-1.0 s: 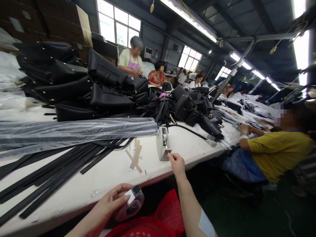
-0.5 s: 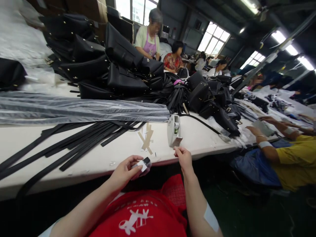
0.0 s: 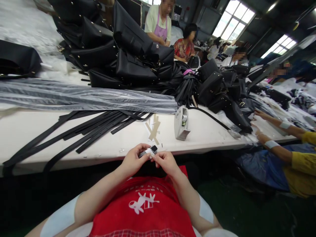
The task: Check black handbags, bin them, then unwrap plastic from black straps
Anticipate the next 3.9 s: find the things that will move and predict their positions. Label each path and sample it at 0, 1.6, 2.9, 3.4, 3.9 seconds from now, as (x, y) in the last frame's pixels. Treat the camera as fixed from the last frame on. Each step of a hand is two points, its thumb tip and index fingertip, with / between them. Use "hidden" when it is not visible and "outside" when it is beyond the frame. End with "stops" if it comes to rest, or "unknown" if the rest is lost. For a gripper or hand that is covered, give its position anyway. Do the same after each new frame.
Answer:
black strap in clear plastic sleeve: (150, 153) (190, 161) hidden hidden hidden
black strap in clear plastic sleeve: hidden hidden hidden (116, 158) (125, 166)
right hand: (151, 156)/(151, 162) (198, 162)/(203, 160) unknown

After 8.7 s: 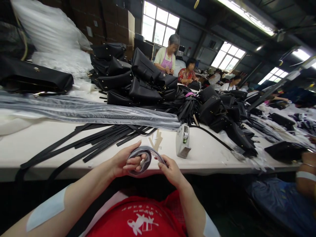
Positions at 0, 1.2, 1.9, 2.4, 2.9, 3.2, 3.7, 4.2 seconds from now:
black strap in clear plastic sleeve: (141, 161) (135, 192) (131, 193) (133, 193) (135, 193) (135, 192) (135, 193) (140, 199)
white paper strip: hidden hidden (156, 142) (150, 179) (142, 188) (145, 182) (142, 185) (147, 186)
left hand: (140, 142)/(144, 159) (144, 170)/(142, 181) (139, 174)/(139, 181) (142, 171)/(144, 181) (144, 172)/(145, 181) (145, 172)/(146, 181) (144, 174)/(146, 182) (146, 187)/(148, 190)
right hand: (159, 161)/(155, 162) (140, 182)/(142, 183) (155, 150)/(154, 148) (162, 170)/(162, 177) (155, 183)/(153, 185) (155, 182)/(153, 182) (148, 184)/(147, 187) (145, 177)/(144, 186)

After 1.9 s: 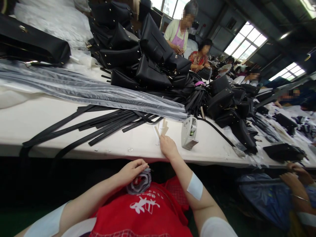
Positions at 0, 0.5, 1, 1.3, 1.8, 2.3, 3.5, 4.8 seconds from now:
black strap in clear plastic sleeve: (140, 182) (141, 182) (143, 181) (143, 181) (143, 182) (149, 188) (151, 187) (160, 176)
white paper strip: (163, 132) (161, 172) (153, 180) (156, 174) (151, 175) (155, 176) (155, 180) (163, 171)
left hand: (148, 165)/(146, 170) (152, 162)/(151, 171) (153, 163)/(153, 170) (154, 163)/(153, 171) (153, 164)/(153, 171) (156, 178)/(156, 180) (158, 184)/(154, 181) (168, 168)/(163, 170)
right hand: (162, 141)/(161, 138) (174, 165)/(173, 171) (167, 176)/(164, 177) (167, 175)/(163, 174) (157, 175)/(156, 177) (154, 167)/(151, 175) (155, 179)/(158, 178) (197, 147)/(195, 149)

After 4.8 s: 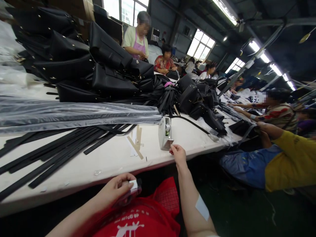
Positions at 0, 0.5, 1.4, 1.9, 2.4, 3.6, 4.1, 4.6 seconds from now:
black strap in clear plastic sleeve: (129, 193) (130, 175) hidden hidden hidden hidden hidden hidden
black strap in clear plastic sleeve: hidden hidden hidden hidden hidden (135, 122) (159, 146) (146, 183)
white paper strip: (133, 186) (132, 173) hidden hidden hidden hidden hidden hidden
left hand: (137, 181)/(136, 184) (132, 175)/(132, 170) unknown
right hand: (172, 145)/(171, 147) (150, 164)/(152, 167) unknown

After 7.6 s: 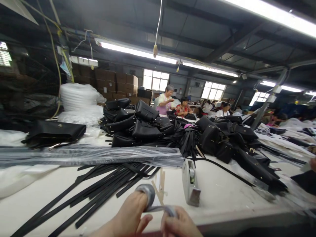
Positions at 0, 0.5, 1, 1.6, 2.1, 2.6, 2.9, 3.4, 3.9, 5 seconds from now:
black strap in clear plastic sleeve: (147, 198) (146, 189) (152, 212) (154, 195) outside outside outside outside outside outside
white paper strip: hidden hidden hidden hidden hidden hidden hidden hidden (157, 188) outside
left hand: (153, 212)/(152, 206) (142, 170)/(150, 183) (152, 197)/(152, 226) (158, 200)/(157, 206) (148, 223)/outside outside outside outside outside outside
right hand: (164, 214)/(163, 227) (148, 225)/(143, 225) (169, 203)/(171, 215) (159, 207)/(154, 221) (158, 236)/outside (152, 219)/(153, 232) (160, 200)/(162, 199) (160, 203)/(161, 197) (155, 204)/(155, 206) outside

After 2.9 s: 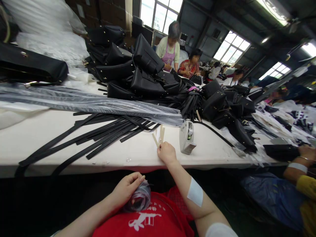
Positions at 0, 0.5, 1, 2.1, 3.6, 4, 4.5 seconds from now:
black strap in clear plastic sleeve: (139, 197) (139, 196) (141, 197) (137, 196) (146, 200) stops
white paper strip: hidden hidden (158, 139) (146, 195) (151, 186) (151, 189) (150, 185)
left hand: (147, 176)/(143, 184) (147, 175)/(144, 182) (150, 175)/(146, 183) (145, 174)/(144, 185) (153, 183)/(153, 190) (154, 185)/(155, 189) (152, 184)/(152, 188)
right hand: (160, 148)/(161, 147) (159, 149)/(160, 146) (156, 150)/(155, 151) (149, 194)/(155, 196) (149, 179)/(149, 182) (151, 184)/(152, 184) (147, 183)/(149, 185)

